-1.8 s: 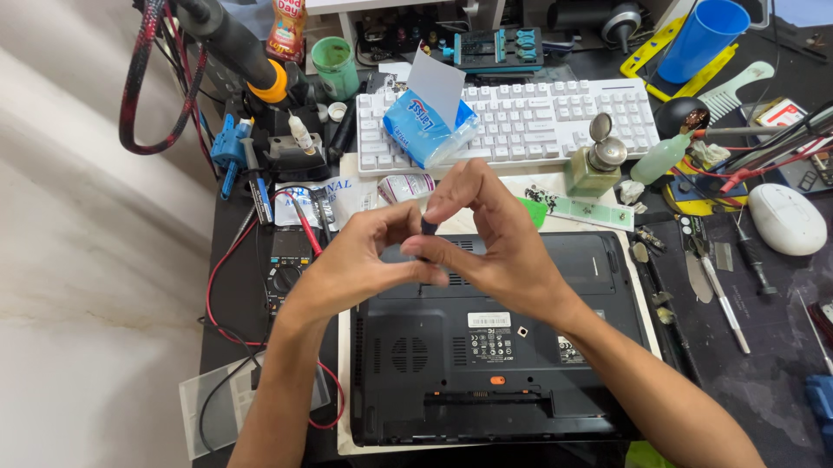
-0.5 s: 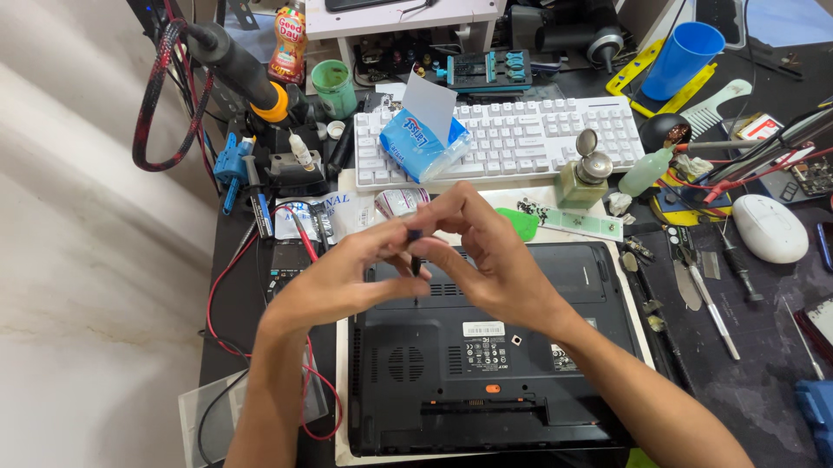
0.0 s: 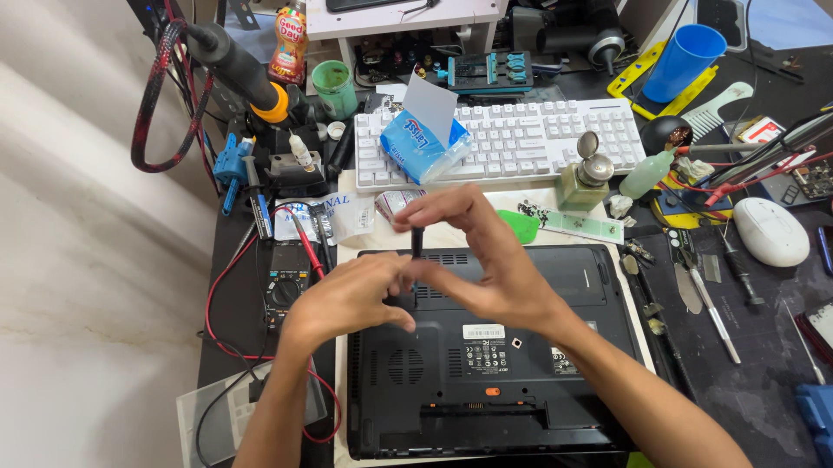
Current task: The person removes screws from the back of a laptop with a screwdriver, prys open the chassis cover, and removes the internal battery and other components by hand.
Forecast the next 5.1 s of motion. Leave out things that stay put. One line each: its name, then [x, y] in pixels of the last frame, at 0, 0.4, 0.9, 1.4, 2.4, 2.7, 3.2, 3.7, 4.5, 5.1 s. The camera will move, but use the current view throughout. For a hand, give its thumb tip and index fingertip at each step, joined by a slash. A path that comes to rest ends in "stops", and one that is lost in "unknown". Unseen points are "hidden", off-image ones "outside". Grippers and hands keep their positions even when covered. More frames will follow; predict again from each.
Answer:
black precision screwdriver: [416, 251] [419, 253] [469, 201] [464, 203] [455, 213] [456, 211] [452, 216] stops
left hand: [415, 329]/[412, 280] [410, 315]/[401, 299] [396, 268]/[392, 260] [423, 253]/[410, 246] [438, 257]/[417, 252] [431, 255]/[428, 257] [435, 261]/[427, 265] [444, 264]/[426, 272] [439, 260]/[438, 268] [440, 264]/[436, 264]
right hand: [418, 268]/[423, 225] [427, 247]/[429, 200] [493, 179]/[522, 137] [489, 178]/[515, 140] [482, 185]/[503, 145] [481, 185]/[503, 146] [476, 188]/[497, 147] [473, 190]/[493, 149] [477, 187]/[496, 147] [471, 194]/[498, 147]

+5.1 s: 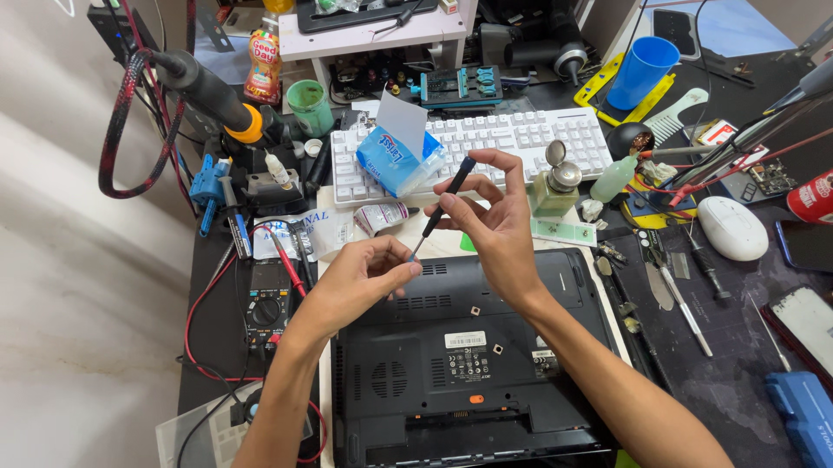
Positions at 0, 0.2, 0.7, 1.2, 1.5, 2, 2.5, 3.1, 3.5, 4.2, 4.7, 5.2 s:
black precision screwdriver: [431, 225] [430, 224] [445, 236] [491, 263] [505, 251] [504, 256] [515, 263] [514, 265] [502, 269] [592, 225] [649, 244] [756, 323]
left hand: [419, 270]/[416, 271] [420, 266]/[417, 270] [446, 284]/[448, 265] [481, 292]/[486, 268] [483, 287]/[494, 268] [480, 279]/[498, 256] [491, 288]/[499, 264] [487, 289]/[482, 273] [469, 326]/[461, 290] [494, 281]/[473, 279] [531, 283]/[520, 285] [621, 320]/[600, 302]
right hand: [448, 201]/[473, 156] [445, 198]/[471, 153] [459, 218]/[489, 173] [500, 260]/[526, 221] [486, 272]/[520, 239] [495, 261]/[511, 242] [506, 258]/[510, 241] [485, 274]/[501, 244] [492, 261]/[502, 224] [576, 181]/[607, 145] [577, 206]/[605, 162] [693, 282]/[689, 255]

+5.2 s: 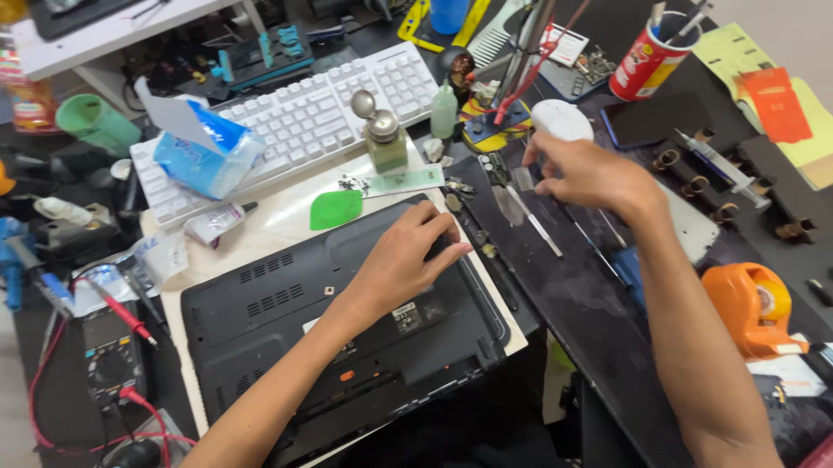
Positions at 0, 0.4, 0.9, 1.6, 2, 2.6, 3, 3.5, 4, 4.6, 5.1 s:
black precision screwdriver: [573, 218] [546, 237] stops
silver craft knife: [534, 221] [534, 221] [541, 222] [516, 193] [491, 198] [339, 317] [344, 320] [344, 317] [341, 312] [336, 300] [336, 294]
laptop access cover panel: [312, 270] [312, 270] [312, 270] [312, 270] [312, 270] [312, 270] [312, 270] [312, 270] [308, 269] [303, 259] [304, 251]
left hand: [469, 254]/[449, 243] [465, 271]/[455, 252] [456, 268]/[449, 242] [332, 275]/[324, 251] [318, 269]/[318, 251] [310, 286]/[312, 258] [319, 314]/[322, 259] [318, 309]/[321, 258] [319, 309]/[320, 258] [307, 289]/[308, 254] [305, 282]/[304, 251]
right hand: [538, 190]/[530, 164] [533, 193]/[534, 178] [523, 210]/[522, 183] [515, 203]/[510, 186] [477, 204]/[464, 183] [346, 323]/[335, 309] [341, 322]/[336, 306] [342, 320]/[343, 304] [343, 319]/[344, 303] [343, 311]/[339, 288] [346, 304]/[343, 282]

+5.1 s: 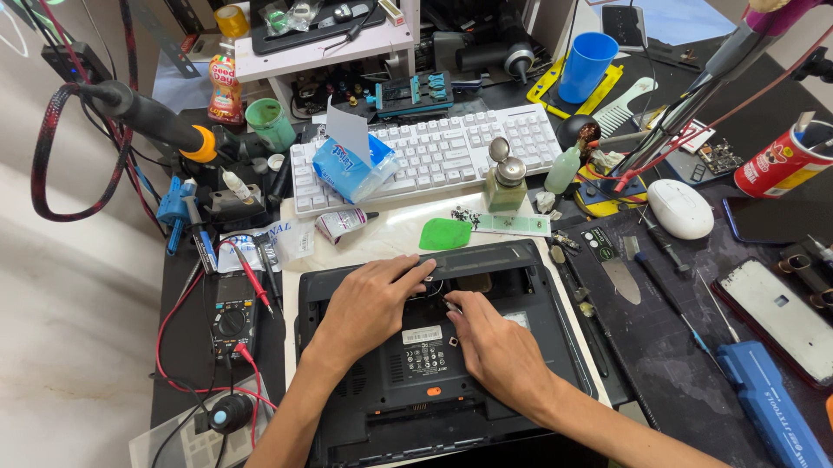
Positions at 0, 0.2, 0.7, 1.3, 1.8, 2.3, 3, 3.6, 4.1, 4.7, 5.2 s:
silver craft knife: [454, 308] [454, 307] [455, 307] [554, 277] [627, 319] stops
laptop access cover panel: [419, 264] [419, 263] [419, 260] [418, 259] [419, 259] [420, 258] [418, 247] [483, 296] [653, 383] [796, 460] outside
left hand: [421, 290]/[427, 263] [414, 289]/[427, 260] [401, 283]/[421, 255] [385, 276]/[411, 243] [387, 276]/[413, 245] [387, 278]/[413, 246] [379, 270]/[404, 238] [483, 288]/[504, 247] [642, 366]/[658, 309] [789, 434]/[779, 437] outside
right hand: [454, 320]/[455, 299] [453, 320]/[454, 299] [455, 321]/[454, 297] [539, 289]/[546, 275] [600, 286]/[613, 281] [594, 240]/[596, 228] [597, 215]/[582, 174] [510, 352]/[515, 263] outside/[704, 358] outside outside

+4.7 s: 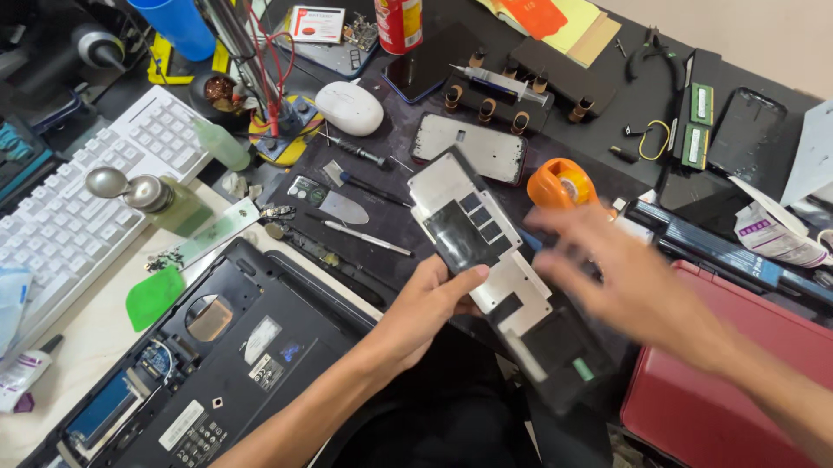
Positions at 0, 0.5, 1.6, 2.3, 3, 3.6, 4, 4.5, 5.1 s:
laptop access cover panel: [505, 276] [519, 271] [524, 245] [557, 238] [577, 259] [580, 244] stops
orange tape dispenser: [562, 189] [615, 174] [671, 109] stops
small black circuit component: [612, 279] [612, 279] [611, 259] [648, 283] [650, 280] [632, 283] [660, 281] [683, 262] [656, 280]
small white paper packet: [615, 246] [615, 246] [610, 244] [615, 253] [630, 254] stops
left hand: [484, 266]/[491, 265] [504, 243]/[519, 243] [515, 239]/[529, 206] [554, 221]/[561, 194] [582, 275]/[590, 231] [577, 280]/[593, 239] stops
right hand: [541, 274]/[539, 213] [615, 176]/[642, 135] [598, 282]/[589, 241] [635, 315]/[638, 258] [633, 304]/[627, 255] [613, 309]/[619, 252] [631, 292]/[646, 246] [674, 279]/[666, 247] [625, 289]/[649, 270]

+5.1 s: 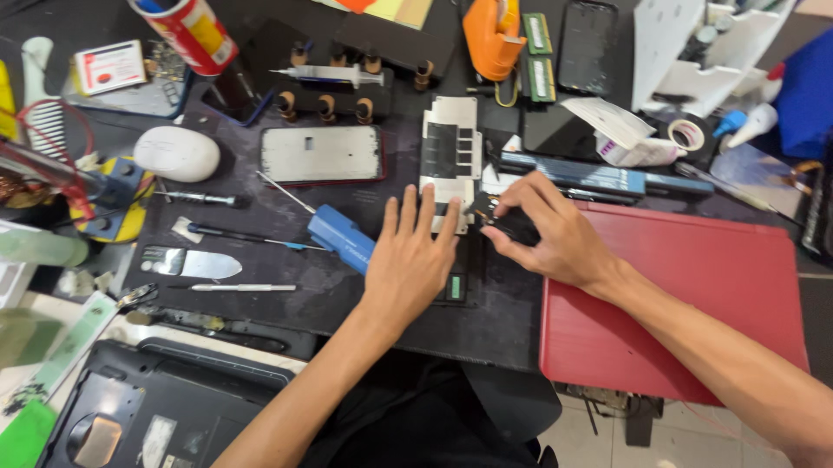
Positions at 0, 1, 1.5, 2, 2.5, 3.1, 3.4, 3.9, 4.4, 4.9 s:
small black circuit component: [505, 220] [514, 218] [537, 156] [496, 145] hidden hidden hidden [556, 133] [567, 140] [538, 141]
left hand: [453, 243]/[452, 197] [451, 240]/[451, 197] [451, 245]/[449, 201] [456, 252]/[453, 215] [314, 373]/[307, 338] outside/[174, 447] [295, 369]/[284, 335] [514, 193]/[514, 169] [520, 183]/[515, 160] [435, 250]/[422, 207]
right hand: [489, 236]/[501, 210] [498, 232]/[512, 206] [533, 174]/[522, 137] [494, 162]/[479, 129] [317, 257]/[305, 250] [264, 363]/[203, 361] [431, 217]/[417, 202] [560, 138]/[560, 121] [543, 136]/[558, 125] [528, 140]/[531, 142]

